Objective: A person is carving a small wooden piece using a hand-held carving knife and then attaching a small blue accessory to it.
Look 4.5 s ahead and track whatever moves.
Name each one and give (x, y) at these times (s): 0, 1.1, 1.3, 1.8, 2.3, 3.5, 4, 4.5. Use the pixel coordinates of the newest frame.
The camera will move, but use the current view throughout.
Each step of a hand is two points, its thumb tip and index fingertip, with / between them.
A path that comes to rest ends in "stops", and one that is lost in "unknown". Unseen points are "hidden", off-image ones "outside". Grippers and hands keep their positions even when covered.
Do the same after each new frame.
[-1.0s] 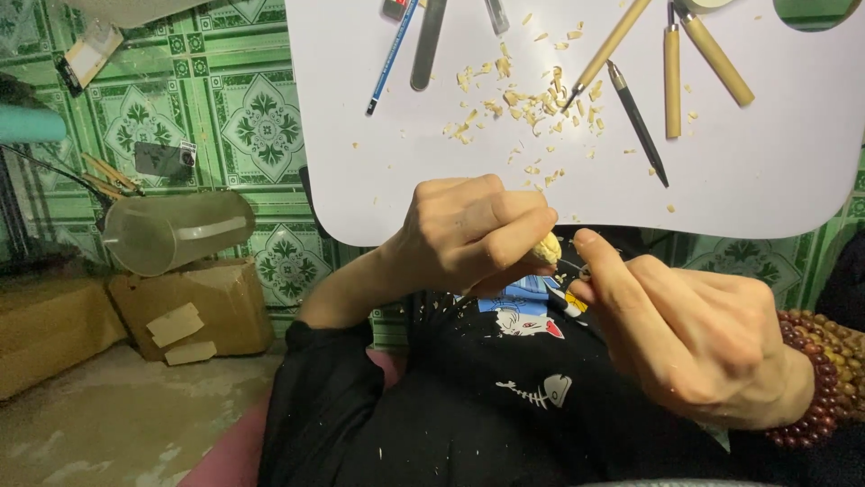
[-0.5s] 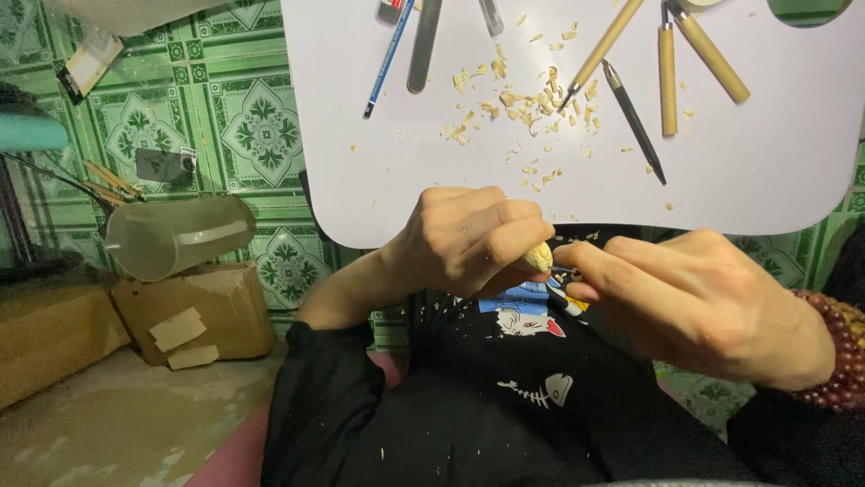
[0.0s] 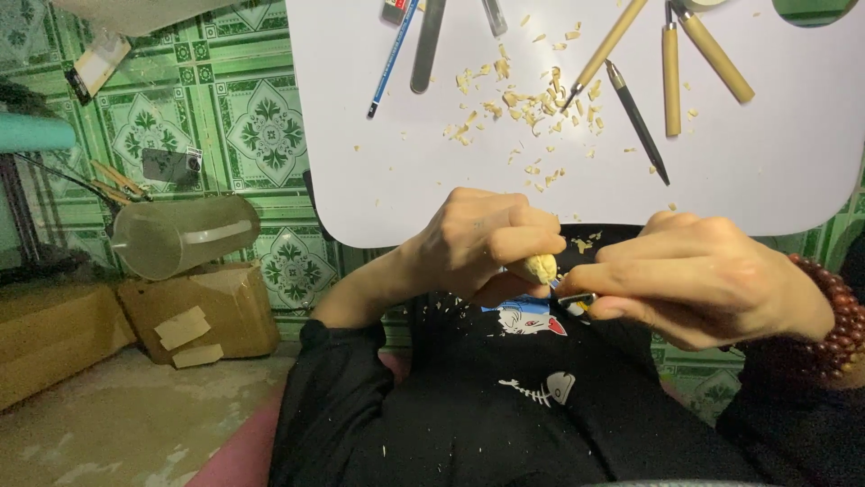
small pale wooden carving: (539, 268) (543, 268) (541, 257) (540, 251) (533, 251) (546, 269) (531, 254) (534, 260)
carving knife with wooden handle: (578, 298) (574, 284) (568, 275) (568, 268) (578, 268) (585, 275) (570, 266) (580, 272)
left hand: (557, 283)/(552, 249) (569, 281)/(547, 239) (553, 275)/(549, 230) (563, 263)/(542, 230) (546, 265)/(536, 230) (572, 288)/(537, 244) (560, 273)/(538, 232) (560, 282)/(540, 230)
right hand: (597, 315)/(575, 288) (575, 281)/(577, 252) (572, 262)/(579, 239) (570, 257)/(582, 234) (564, 261)/(575, 233) (605, 295)/(595, 277) (572, 265)/(566, 251) (595, 271)/(585, 246)

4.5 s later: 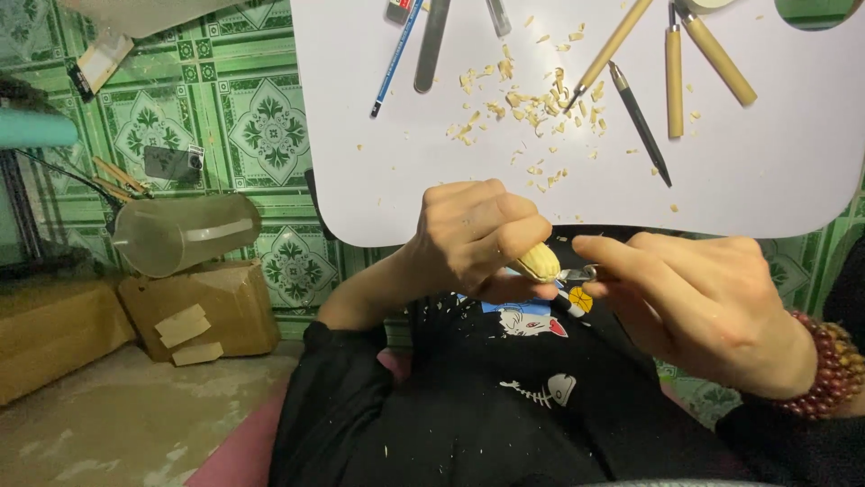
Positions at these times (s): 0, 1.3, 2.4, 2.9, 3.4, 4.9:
small pale wooden carving: (538, 261) (553, 260) (531, 244) (540, 252) (546, 250) (541, 213)
carving knife with wooden handle: (584, 273) (597, 270) (613, 263) (590, 271) (588, 260) (653, 197)
left hand: (564, 284)/(544, 232) (578, 262)/(548, 234) (558, 262)/(527, 217) (561, 261)/(531, 236) (566, 250)/(555, 217) (549, 240)/(550, 183)
right hand: (598, 273)/(589, 248) (616, 259)/(609, 236) (609, 268)/(616, 221) (606, 272)/(600, 242) (613, 239)/(598, 223) (622, 212)/(611, 146)

